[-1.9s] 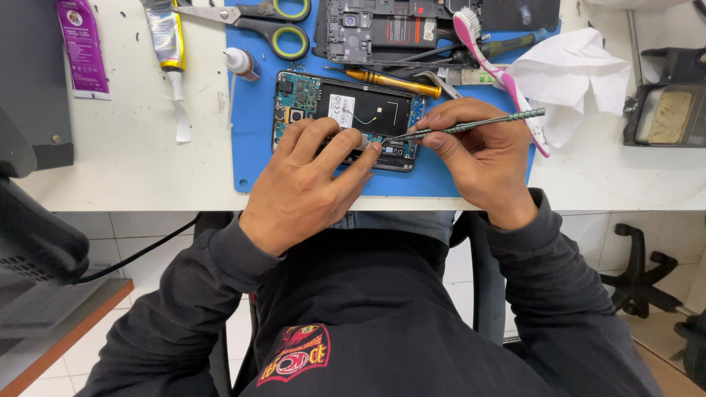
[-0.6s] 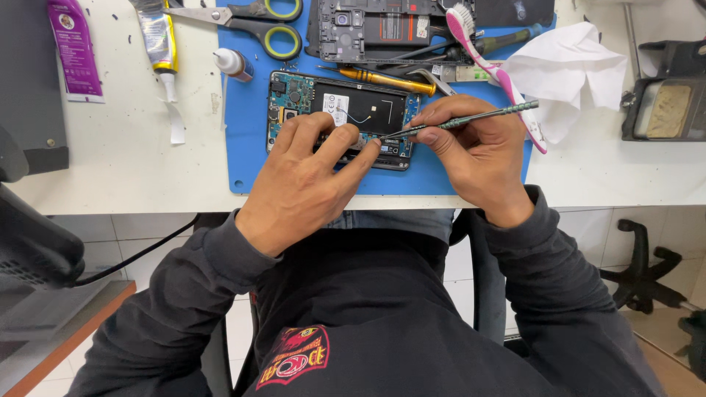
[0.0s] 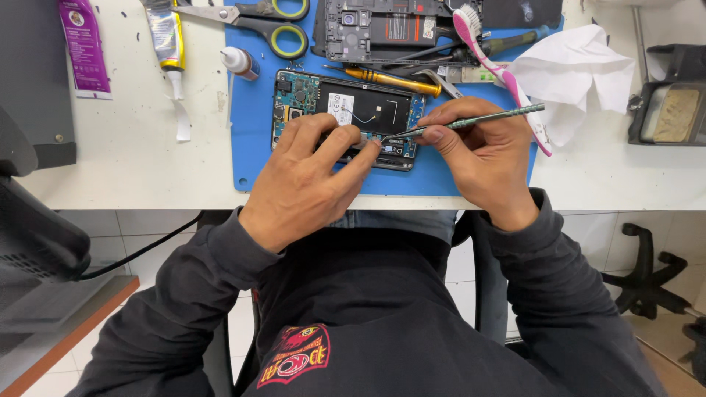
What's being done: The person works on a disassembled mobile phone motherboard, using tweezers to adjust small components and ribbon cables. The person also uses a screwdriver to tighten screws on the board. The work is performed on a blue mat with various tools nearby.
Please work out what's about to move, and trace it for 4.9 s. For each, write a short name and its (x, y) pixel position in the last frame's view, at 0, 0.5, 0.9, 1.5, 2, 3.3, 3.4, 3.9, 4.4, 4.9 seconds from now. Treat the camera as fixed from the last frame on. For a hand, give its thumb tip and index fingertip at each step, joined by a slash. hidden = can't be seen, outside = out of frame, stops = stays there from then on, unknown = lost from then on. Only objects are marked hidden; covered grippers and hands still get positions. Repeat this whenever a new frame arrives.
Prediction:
green metal tweezers: (469, 122) (468, 124) (468, 122) (537, 105) (455, 117) (494, 121) (497, 117) (491, 108) stops
left hand: (362, 154)/(372, 143) (362, 153)/(371, 146) (366, 156)/(380, 145) (363, 162)/(365, 145) (358, 162)/(362, 146) (379, 142)/(382, 104) (378, 143)/(381, 105) (365, 140)/(375, 116) (394, 142)/(392, 136) (386, 131)/(391, 146)
right hand: (425, 127)/(430, 127) (425, 130)/(433, 127) (425, 127)/(433, 126) (494, 104)/(501, 95) (409, 123)/(418, 110) (442, 131)/(452, 123) (448, 128)/(456, 120) (445, 121)/(449, 121) stops

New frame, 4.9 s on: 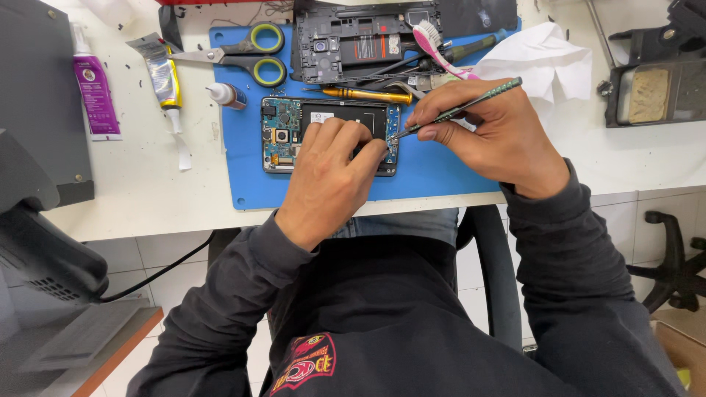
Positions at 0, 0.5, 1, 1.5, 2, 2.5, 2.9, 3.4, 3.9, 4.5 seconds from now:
green metal tweezers: (457, 110) (486, 93) (473, 115) (440, 157) (430, 164) (426, 168) (434, 165) (432, 165) (429, 166) (426, 171)
left hand: (364, 141)/(371, 154) (380, 144)/(374, 151) (381, 144)/(376, 152) (382, 145)/(375, 153) (380, 141)/(369, 157) (379, 140)/(365, 158) (380, 145)/(368, 158) (380, 144)/(366, 158) (378, 141)/(366, 159) (374, 141)/(367, 160)
right hand: (417, 128)/(421, 127) (430, 117)/(436, 106) (443, 125)/(434, 117) (430, 139)/(409, 133) (414, 149)/(392, 137) (412, 157)/(390, 138) (407, 150)/(393, 134) (406, 150)/(395, 137) (410, 150)/(390, 137) (419, 155)/(391, 141)

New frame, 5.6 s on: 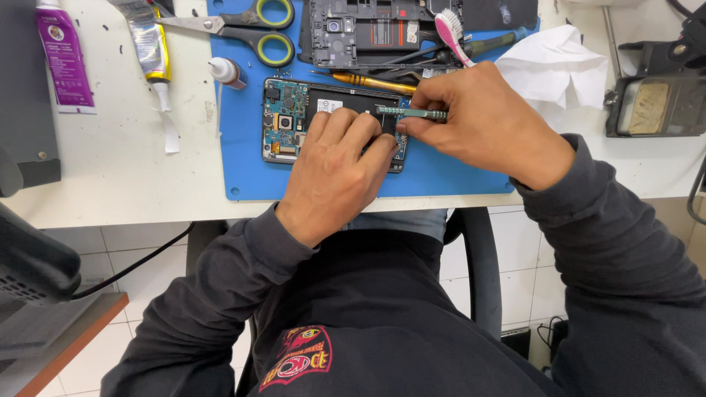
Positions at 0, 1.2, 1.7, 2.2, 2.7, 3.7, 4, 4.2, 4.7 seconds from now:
green metal tweezers: (439, 116) (438, 111) (441, 114) (438, 119) (452, 129) (462, 145) (459, 152) (443, 175) (433, 178)
right hand: (406, 123)/(424, 124) (407, 123)/(420, 124) (408, 124)/(422, 125) (408, 132)/(427, 123) (416, 136)/(419, 129) (431, 129)/(424, 127) (429, 133)/(419, 128) (433, 152)/(402, 138) (429, 160)/(399, 143)

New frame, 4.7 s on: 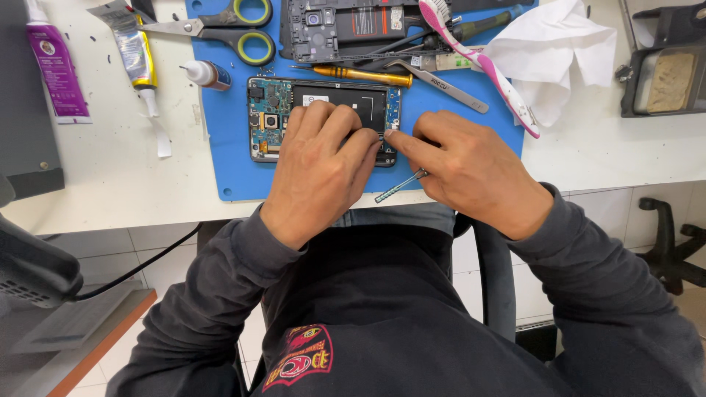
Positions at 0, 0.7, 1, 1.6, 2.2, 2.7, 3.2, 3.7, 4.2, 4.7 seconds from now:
green metal tweezers: (428, 171) (441, 161) (438, 161) (435, 158) (432, 162) (451, 144) (494, 101) (473, 141) stops
right hand: (424, 152)/(391, 136) (416, 138)/(397, 125) (412, 138)/(396, 123) (403, 139)/(399, 120) (408, 145)/(391, 127) (423, 150)/(407, 124) (446, 122)/(465, 105) (423, 137)/(436, 135) stops

